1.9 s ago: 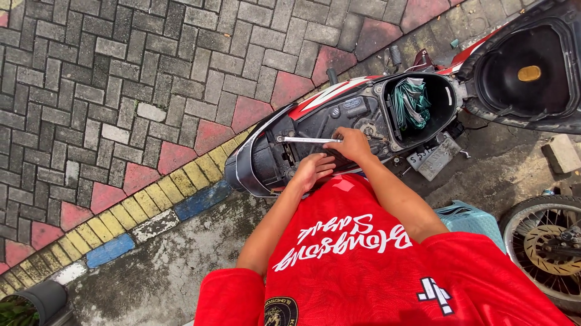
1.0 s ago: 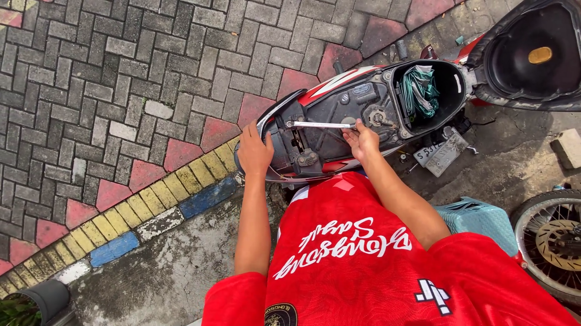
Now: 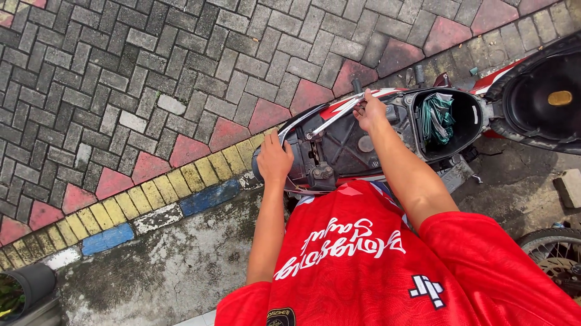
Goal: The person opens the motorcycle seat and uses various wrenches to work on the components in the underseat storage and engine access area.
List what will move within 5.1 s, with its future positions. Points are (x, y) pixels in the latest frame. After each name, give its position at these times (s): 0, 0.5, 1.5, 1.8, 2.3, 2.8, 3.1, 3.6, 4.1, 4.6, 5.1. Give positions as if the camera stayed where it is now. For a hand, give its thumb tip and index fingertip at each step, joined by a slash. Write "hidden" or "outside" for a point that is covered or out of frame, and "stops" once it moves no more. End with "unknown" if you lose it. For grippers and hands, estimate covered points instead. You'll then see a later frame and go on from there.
silver ring wrench: (338, 116) (340, 122) (358, 123) (356, 132) (355, 137) (355, 138) (353, 141) stops
right hand: (368, 89)/(362, 97) (378, 102)/(372, 107) (401, 119)/(392, 122) (397, 132)/(391, 136) (397, 138)/(391, 142) (394, 139)/(389, 143) (389, 146)/(387, 152) (385, 153)/(384, 160) (388, 148)/(386, 155) (389, 145)/(386, 151) (388, 145)/(386, 150)

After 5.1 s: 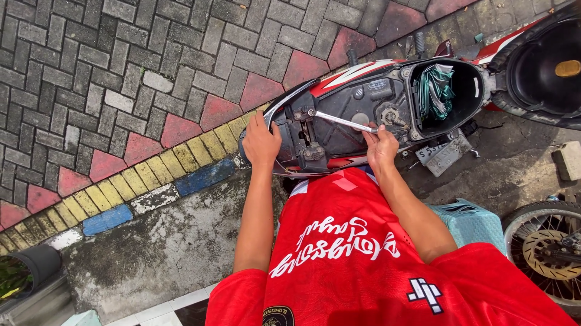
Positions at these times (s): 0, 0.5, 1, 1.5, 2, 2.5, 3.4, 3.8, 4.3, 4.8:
right hand: (382, 125)/(379, 130) (384, 124)/(381, 129) (388, 120)/(378, 125) (387, 120)/(377, 129) (384, 120)/(379, 131) (384, 119)/(380, 132) (383, 119)/(380, 132) (383, 120)/(379, 131) (384, 120)/(380, 133) (385, 111)/(383, 123)

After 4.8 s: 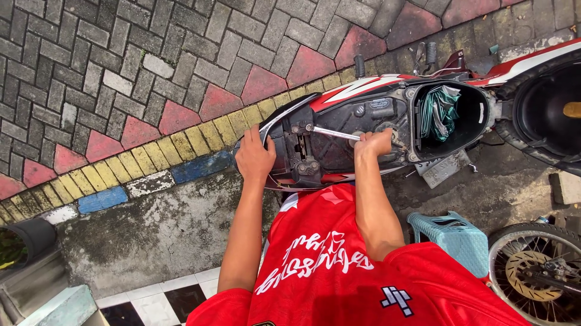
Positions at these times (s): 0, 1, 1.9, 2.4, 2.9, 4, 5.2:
silver ring wrench: (342, 135) (337, 110) (335, 101) (335, 103) (337, 105) (364, 155) (357, 202)
left hand: (268, 138)/(258, 126) (270, 139)/(259, 127) (271, 139)/(259, 127) (271, 140)/(259, 128) (271, 139)/(259, 128) (269, 140)/(259, 128) (329, 203)/(334, 196)
right hand: (386, 129)/(382, 141) (371, 71)/(374, 80) (356, 54)/(363, 63) (355, 54)/(364, 65) (360, 56)/(369, 67) (412, 145)/(405, 152) (388, 193)/(381, 196)

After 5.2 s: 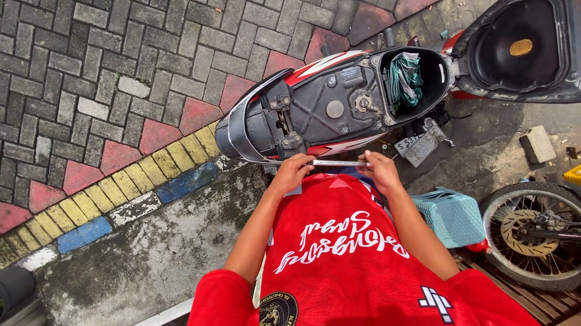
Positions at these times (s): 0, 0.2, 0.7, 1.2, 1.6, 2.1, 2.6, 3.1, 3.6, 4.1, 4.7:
silver ring wrench: (340, 163) (332, 169) (312, 144) (306, 135) (303, 131) (320, 110) (319, 113) (322, 103) (308, 134) (301, 135) (306, 130)
left hand: (312, 167)/(316, 158) (313, 164)/(318, 156) (296, 128)/(297, 109) (246, 115)/(238, 99) (240, 113)/(238, 106) stops
right hand: (367, 151)/(361, 156) (351, 174)/(350, 178) (316, 151)/(311, 130) (299, 130)/(293, 109) (299, 130)/(292, 110) (315, 112)/(301, 101) (291, 106)/(289, 96) (294, 97)/(293, 92) (293, 105)/(295, 100) (287, 105)/(288, 105) (287, 105)/(287, 101)

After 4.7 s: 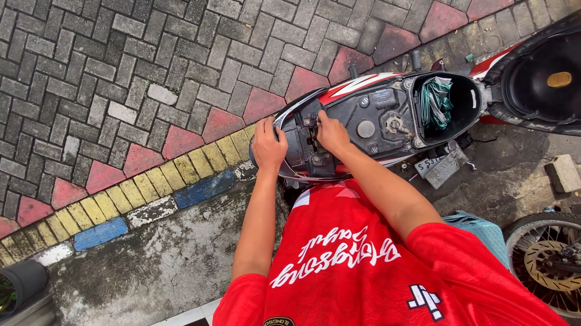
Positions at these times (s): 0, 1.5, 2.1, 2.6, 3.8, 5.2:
silver ring wrench: (338, 148) (328, 146) (343, 118) (344, 152) (352, 113) (344, 140)
right hand: (320, 122)/(321, 118) (308, 127)/(309, 125) (312, 125)/(310, 122) (327, 129)/(329, 128) (324, 122)/(325, 118) (320, 123)/(322, 116)

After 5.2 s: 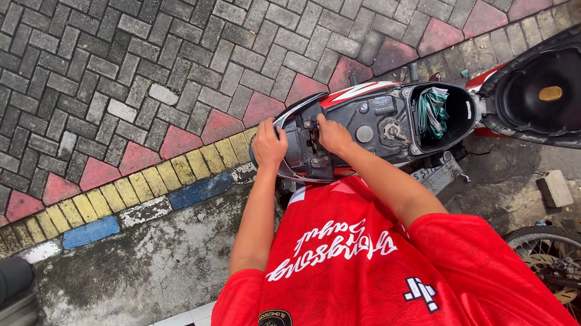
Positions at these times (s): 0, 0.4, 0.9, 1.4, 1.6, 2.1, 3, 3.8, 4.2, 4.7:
silver ring wrench: (341, 144) (351, 120) (337, 155) (331, 153) (336, 150) (352, 123) (333, 153) (348, 108) (342, 156) (326, 157)

